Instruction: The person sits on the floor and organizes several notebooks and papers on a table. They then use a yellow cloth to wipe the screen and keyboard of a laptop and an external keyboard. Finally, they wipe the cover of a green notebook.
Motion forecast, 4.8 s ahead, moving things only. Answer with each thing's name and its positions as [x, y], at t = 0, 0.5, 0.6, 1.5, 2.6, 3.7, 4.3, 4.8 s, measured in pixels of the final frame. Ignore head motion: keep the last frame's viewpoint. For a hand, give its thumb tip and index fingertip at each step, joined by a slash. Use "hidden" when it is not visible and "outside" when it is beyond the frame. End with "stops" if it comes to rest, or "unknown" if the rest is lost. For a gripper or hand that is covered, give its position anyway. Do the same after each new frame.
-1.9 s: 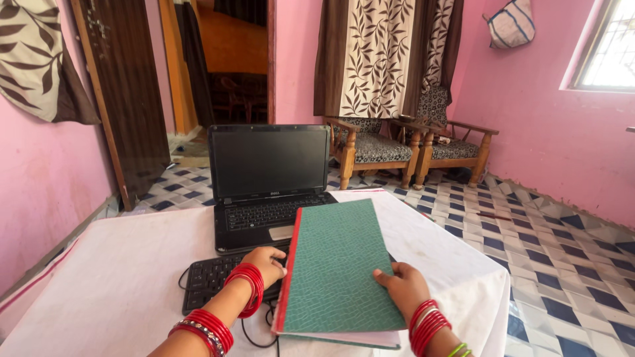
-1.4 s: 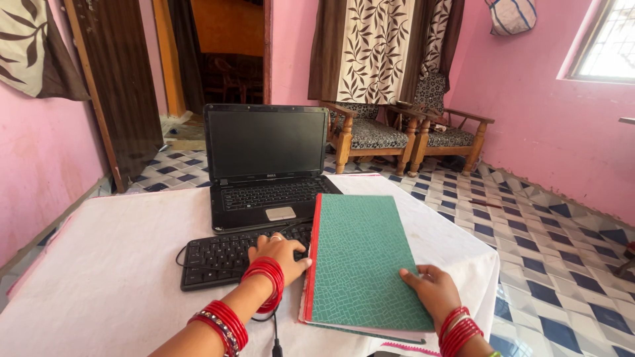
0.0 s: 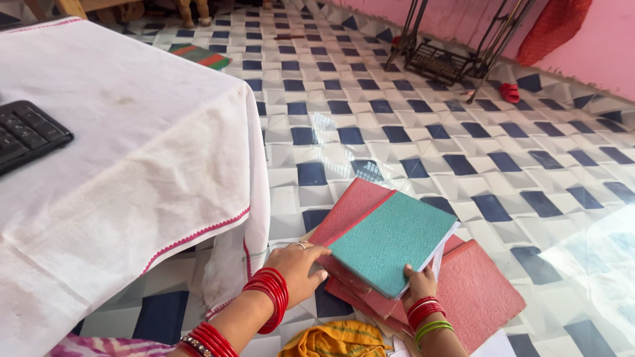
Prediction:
green notebook with red spine: [393, 241] [392, 256] [392, 256] [392, 256] hidden hidden hidden hidden
yellow cloth: [335, 343] [335, 343] [335, 343] [242, 286] outside outside outside outside
left hand: [324, 274]/[328, 253] [330, 338]/[329, 314] outside/[334, 336] [261, 249]/[243, 220] outside outside outside outside
right hand: [407, 266]/[413, 259] [348, 334]/[376, 304] outside/[346, 334] [253, 266]/[263, 226] outside outside outside outside

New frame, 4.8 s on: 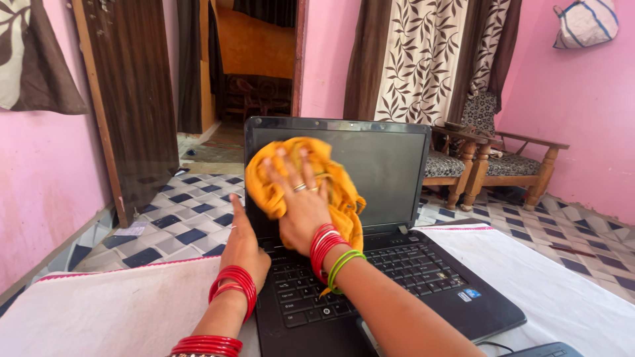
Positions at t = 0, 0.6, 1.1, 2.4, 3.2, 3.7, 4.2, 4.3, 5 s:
yellow cloth: [306, 188] [371, 230] [392, 241] [372, 250] [378, 276] [303, 315] [283, 304] [277, 305] [481, 319]
left hand: [256, 253]/[227, 195] [270, 246]/[247, 186] [298, 252]/[276, 195] [293, 246]/[278, 198] [270, 252]/[269, 215] [273, 264]/[275, 254] [247, 254]/[245, 247] [245, 248]/[245, 241] [286, 292]/[300, 268]
right hand: [290, 215]/[270, 163] [355, 246]/[343, 225] [375, 239]/[361, 219] [377, 232]/[384, 231] [390, 250]/[395, 214] [290, 332]/[305, 298] [257, 268]/[264, 243] [254, 274]/[260, 256] [468, 295]/[468, 277]

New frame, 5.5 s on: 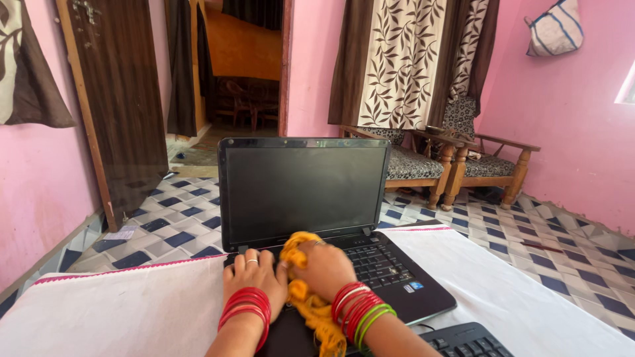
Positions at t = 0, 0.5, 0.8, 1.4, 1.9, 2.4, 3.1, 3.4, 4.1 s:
yellow cloth: [308, 288] [369, 262] [387, 274] [378, 284] [373, 269] [309, 243] [404, 255] [422, 293] [314, 336]
left hand: [283, 266]/[267, 263] [296, 276]/[286, 255] [297, 275]/[287, 252] [296, 279]/[287, 257] [297, 280]/[290, 259] [301, 280]/[284, 251] [300, 276]/[278, 252] [304, 281]/[278, 253] [270, 301]/[266, 277]
right hand: [292, 266]/[301, 255] [369, 235]/[375, 234] [383, 253]/[390, 246] [368, 301]/[379, 281] [374, 283]/[376, 264] [312, 251]/[319, 241] [409, 260]/[414, 252] [424, 308]/[426, 289] [330, 356]/[315, 324]

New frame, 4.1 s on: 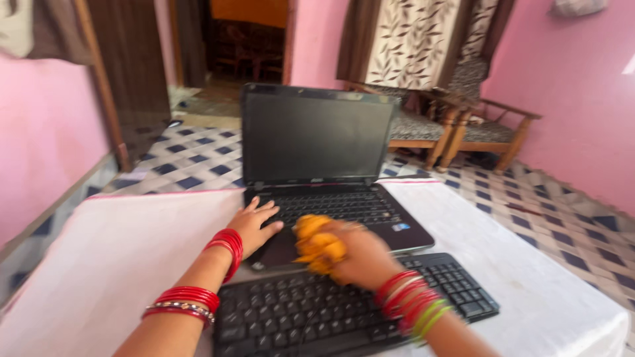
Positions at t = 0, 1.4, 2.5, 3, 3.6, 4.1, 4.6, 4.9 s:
yellow cloth: [319, 244] [439, 296] [449, 278] [385, 334] [345, 333] [351, 305] [288, 284] [356, 285]
left hand: [283, 224]/[280, 207] [308, 312]/[283, 267] [355, 294]/[347, 265] [344, 293]/[347, 271] [320, 303]/[338, 277] [254, 314]/[244, 279] [239, 312]/[236, 273] [242, 312]/[234, 287]
right hand: [332, 258]/[321, 236] [425, 292]/[440, 253] [446, 274]/[459, 266] outside/[383, 323] [362, 356]/[344, 322] [355, 326]/[357, 291] [302, 306]/[296, 278] [347, 280]/[360, 260]

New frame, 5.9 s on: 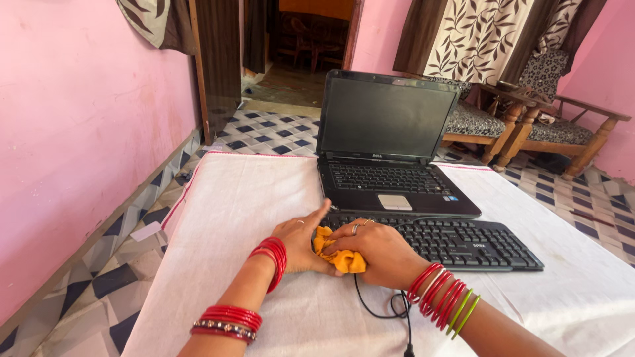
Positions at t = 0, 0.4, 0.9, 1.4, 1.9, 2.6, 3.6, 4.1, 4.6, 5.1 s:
yellow cloth: [339, 253] [408, 266] [376, 266] [484, 256] [478, 229] [490, 259] [487, 267] [461, 282] stops
left hand: [340, 281]/[324, 199] [341, 280]/[335, 221] [338, 275]/[336, 223] [389, 246]/[361, 218] [458, 289]/[425, 222] [466, 292]/[430, 225] [482, 263]/[505, 224] outside outside outside
right hand: [355, 269]/[331, 250] [422, 291]/[397, 272] [392, 288]/[374, 275] [499, 283]/[479, 247] [497, 246]/[488, 224] [507, 277]/[503, 253] [489, 294]/[520, 233] outside outside outside

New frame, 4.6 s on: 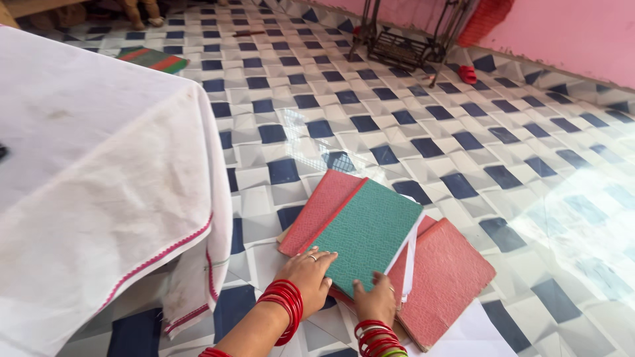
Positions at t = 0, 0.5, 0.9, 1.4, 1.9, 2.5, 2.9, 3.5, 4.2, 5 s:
green notebook with red spine: [367, 236] [364, 242] [379, 266] [371, 257] [285, 168] outside outside outside outside outside
left hand: [327, 278]/[333, 253] [331, 283]/[333, 259] [330, 293]/[329, 268] [306, 280]/[305, 252] [183, 209]/[177, 171] unknown
right hand: [356, 281]/[377, 274] [370, 284]/[377, 293] [397, 316]/[399, 326] [379, 292]/[383, 285] [317, 224]/[313, 210] outside outside outside unknown

